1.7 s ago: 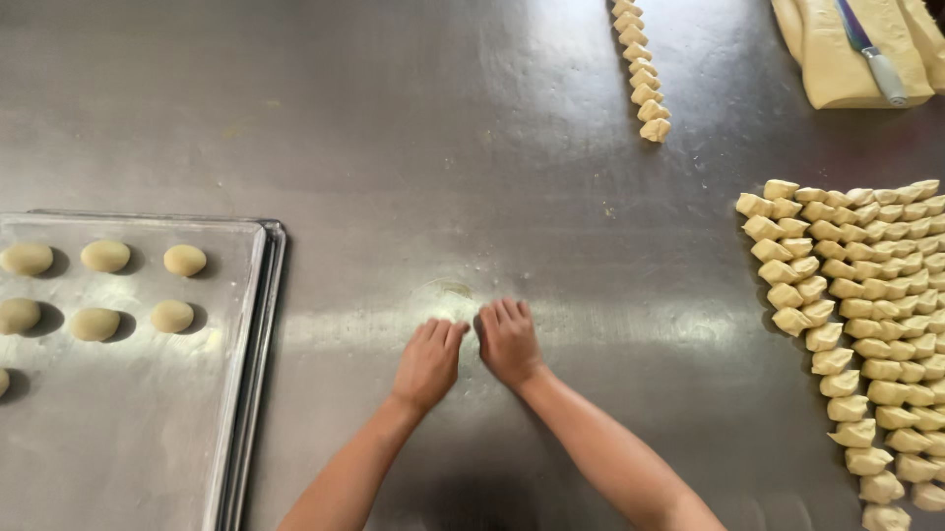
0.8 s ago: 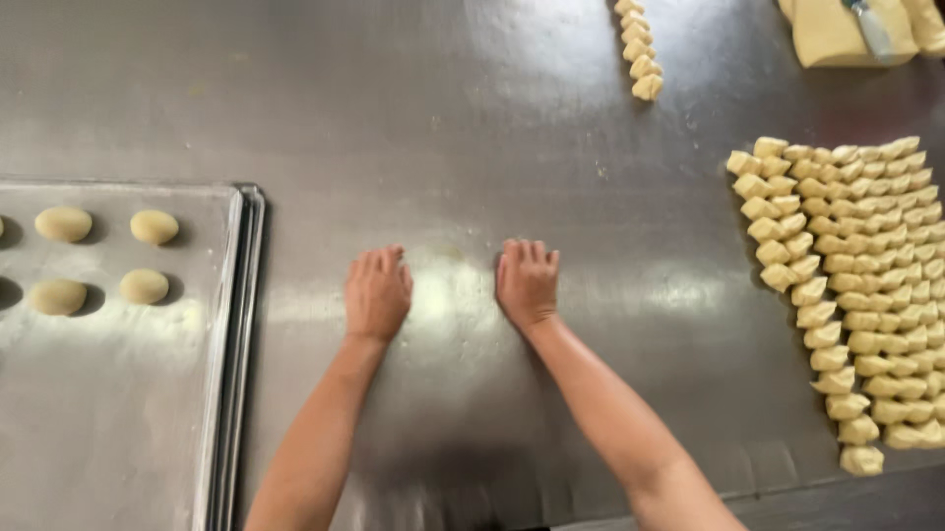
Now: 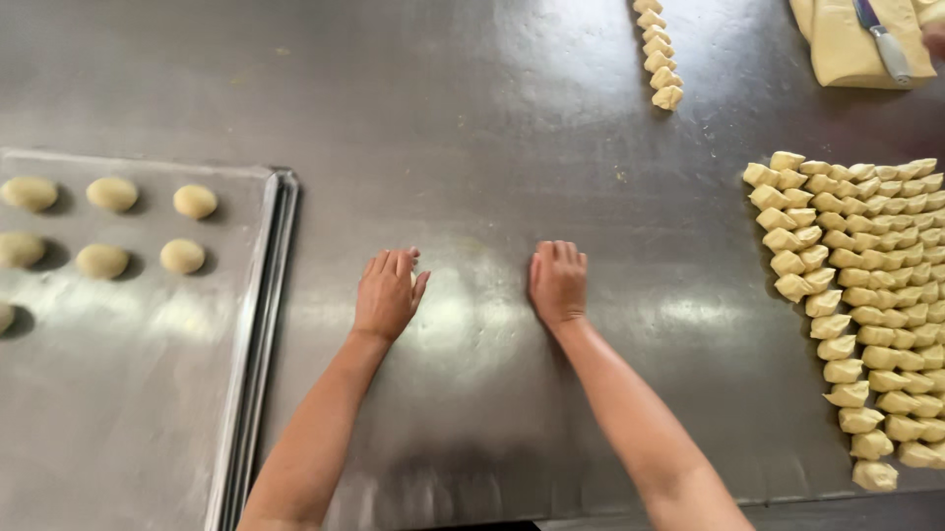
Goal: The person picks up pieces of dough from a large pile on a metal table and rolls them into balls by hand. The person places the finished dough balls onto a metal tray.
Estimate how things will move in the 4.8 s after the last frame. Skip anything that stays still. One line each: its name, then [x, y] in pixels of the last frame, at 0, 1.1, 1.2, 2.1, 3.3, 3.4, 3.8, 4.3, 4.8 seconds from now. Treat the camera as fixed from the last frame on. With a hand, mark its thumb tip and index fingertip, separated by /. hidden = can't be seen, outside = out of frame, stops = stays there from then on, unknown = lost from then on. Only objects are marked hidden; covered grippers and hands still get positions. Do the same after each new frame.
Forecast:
dough piece: hidden [90, 315] [99, 316] hidden [110, 299] stops
dough piece: hidden [127, 313] [127, 316] hidden hidden [161, 293] stops
dough piece: [787, 264] [787, 264] [787, 264] [787, 264] [440, 345] [369, 352] hidden hidden hidden
dough piece: [793, 288] hidden hidden [804, 286] [614, 369] [614, 353] hidden hidden hidden
left hand: [426, 274]/[415, 256] [164, 325]/[113, 284] [167, 330]/[120, 285] [738, 301]/[758, 283] [454, 337]/[435, 336] [390, 342]/[359, 329] [476, 308]/[472, 287] [438, 334]/[432, 311] [421, 259]/[419, 250]
right hand: [538, 256]/[541, 253] [207, 326]/[189, 277] [206, 333]/[187, 279] [743, 309]/[776, 296] [578, 373]/[575, 357] [584, 352]/[589, 345] [519, 295]/[524, 282] [515, 349]/[518, 337] [584, 283]/[591, 274]

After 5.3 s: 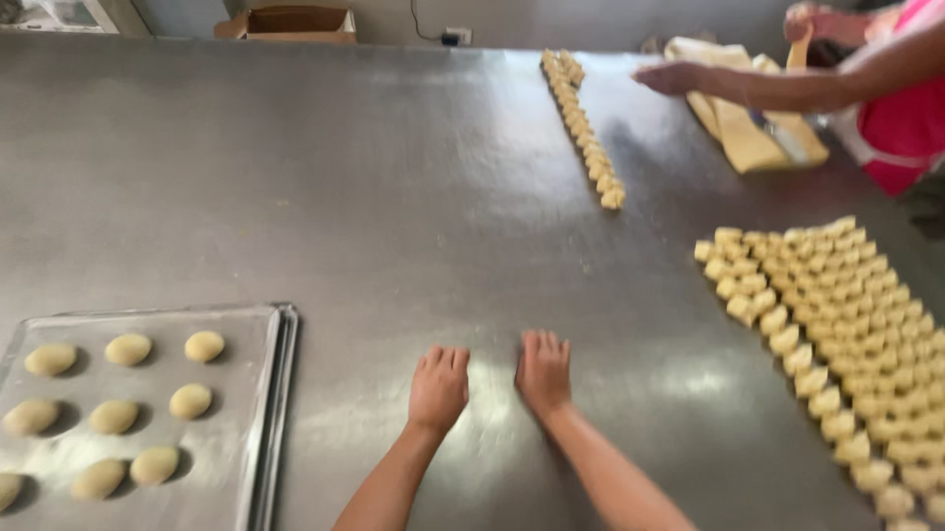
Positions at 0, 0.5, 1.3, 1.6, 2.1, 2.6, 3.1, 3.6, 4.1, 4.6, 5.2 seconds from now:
left hand: [460, 370]/[464, 359] [483, 428]/[478, 409] [482, 366]/[489, 351] [441, 366]/[440, 353] [478, 351]/[480, 339] [484, 420]/[493, 397] [430, 390]/[425, 374] [457, 346]/[449, 330] [482, 381]/[483, 358] [454, 407]/[457, 388] [434, 386]/[433, 374]
right hand: [527, 351]/[525, 337] [501, 402]/[503, 396] [509, 352]/[509, 340] [549, 363]/[553, 352] [517, 352]/[516, 337] [507, 401]/[507, 392] [540, 395]/[541, 384] [531, 345]/[532, 338] [505, 365]/[505, 359] [526, 391]/[525, 386] [563, 373]/[569, 365]

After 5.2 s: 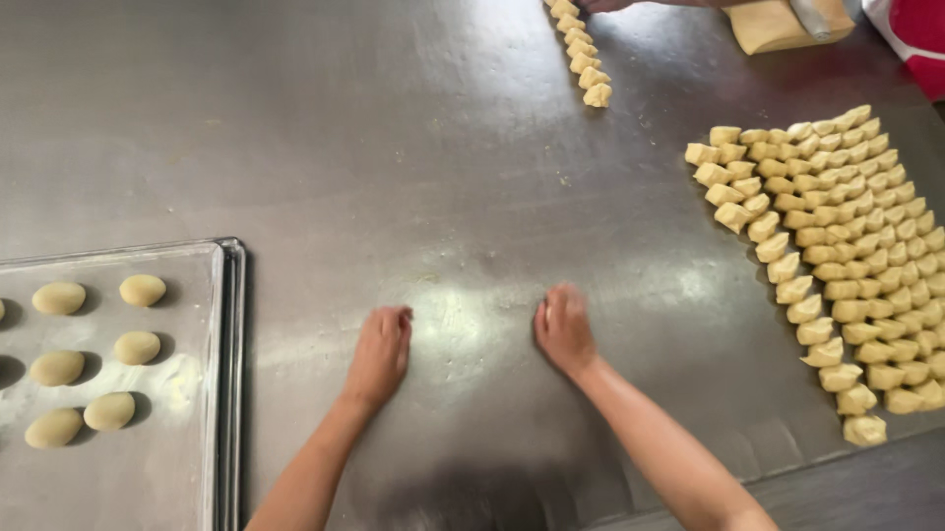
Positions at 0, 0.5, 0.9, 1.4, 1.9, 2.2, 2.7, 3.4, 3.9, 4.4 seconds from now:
dough piece: [109, 410] [109, 410] [109, 410] [109, 410] [109, 410] [109, 410] [109, 410] [129, 412] [143, 422] [133, 426]
dough piece: hidden hidden hidden hidden hidden [562, 306] [75, 501] [36, 510] stops
left hand: [407, 326]/[405, 314] [452, 302]/[460, 287] [453, 356]/[451, 339] [420, 322]/[410, 308] [447, 306]/[440, 298] [441, 332]/[447, 320] [50, 520]/outside outside outside/[35, 515] [341, 467]/[342, 436]
right hand: [542, 305]/[548, 296] [507, 283]/[504, 279] [509, 323]/[510, 319] [531, 282]/[535, 280] [539, 277]/[542, 271] [559, 309]/[560, 289] [114, 508]/[95, 451] [175, 413]/[162, 382] [174, 426]/[160, 399] [448, 380]/[455, 364]

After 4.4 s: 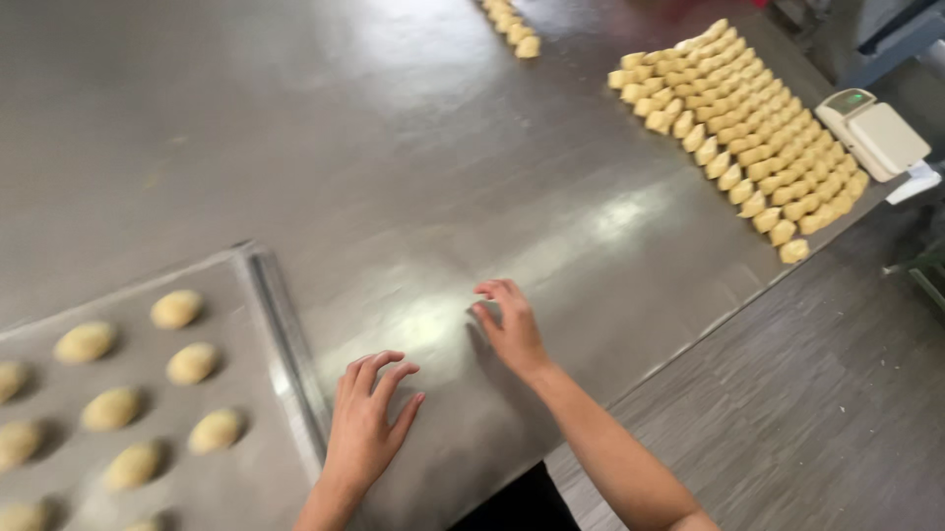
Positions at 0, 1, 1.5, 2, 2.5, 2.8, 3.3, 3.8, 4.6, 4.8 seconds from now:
dough piece: [644, 108] [632, 111] [625, 159] [456, 294] hidden hidden hidden hidden hidden hidden
dough piece: [657, 121] [647, 121] [665, 148] [568, 277] hidden hidden hidden hidden hidden hidden
left hand: [417, 396]/[411, 368] [619, 127]/[621, 118] [614, 193]/[612, 168] [449, 294]/[441, 294] [457, 256]/[449, 231] [420, 266]/[414, 259] [438, 231]/[436, 215] [460, 309]/[455, 299] [447, 267]/[445, 257] [406, 238]/[400, 235]
right hand: [476, 306]/[478, 290] [622, 150]/[637, 137] [635, 193]/[630, 183] [535, 299]/[533, 293] [474, 238]/[472, 233] [501, 229]/[504, 217] [458, 216]/[456, 197] [479, 269]/[472, 254] [463, 250]/[459, 241] [484, 209]/[483, 203]

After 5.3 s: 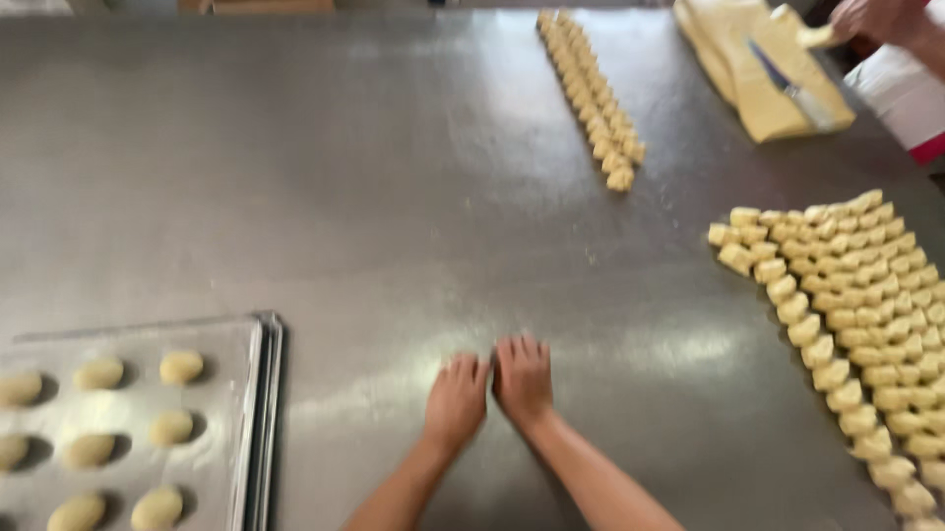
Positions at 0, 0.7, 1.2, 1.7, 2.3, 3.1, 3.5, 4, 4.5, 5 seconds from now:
dough piece: hidden hidden hidden hidden hidden hidden hidden hidden [367, 386] [382, 421]
dough piece: hidden hidden hidden hidden hidden hidden hidden hidden [552, 357] [538, 390]
left hand: [478, 384]/[482, 369] [471, 381]/[475, 372] [462, 447]/[461, 434] [411, 430]/[411, 420] [390, 389]/[386, 383] [409, 420]/[402, 402] [447, 359]/[448, 347] [443, 450]/[438, 428] [379, 384]/[368, 373] [444, 385]/[441, 374]
right hand: [501, 358]/[502, 354] [495, 370]/[497, 367] [509, 398]/[508, 391] [545, 392]/[545, 381] [548, 361]/[553, 355] [534, 400]/[534, 390] [488, 338]/[493, 337] [501, 420]/[497, 413] [549, 348]/[557, 340] [492, 363]/[490, 358]

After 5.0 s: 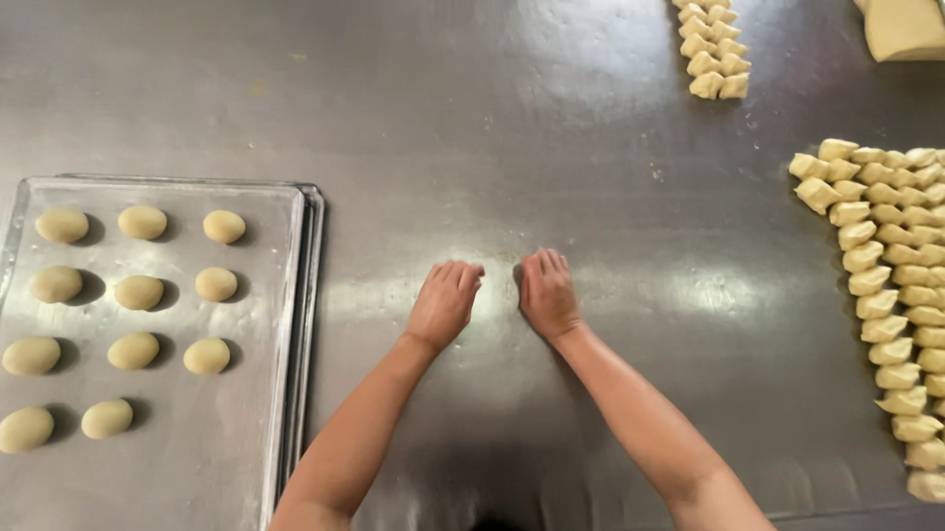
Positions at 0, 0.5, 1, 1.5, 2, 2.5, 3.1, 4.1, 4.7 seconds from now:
dough piece: [416, 312] [429, 349] [422, 303] [300, 408] outside [24, 500] hidden hidden hidden
dough piece: [576, 303] [556, 334] [574, 280] [443, 362] [215, 406] [194, 422] stops
dough piece: [808, 167] [808, 167] [808, 167] [808, 167] [808, 167] [808, 167] [808, 167] [801, 180] [500, 408]
dough piece: [817, 193] [817, 193] [817, 193] [817, 193] [817, 193] [817, 193] [817, 193] [817, 198] [588, 408]
left hand: [479, 287]/[477, 276] [444, 338]/[432, 326] [441, 295]/[423, 289] [321, 422]/[288, 376] outside [73, 509]/outside [583, 427]/[586, 397] [778, 192]/[766, 181] [484, 396]/[468, 382]
right hand: [528, 272]/[527, 268] [550, 320]/[554, 311] [559, 268]/[568, 262] [445, 357]/[449, 327] [242, 404]/[223, 378] [375, 458]/[376, 429] [639, 398]/[640, 387] [765, 214]/[777, 215] [568, 419]/[555, 393]

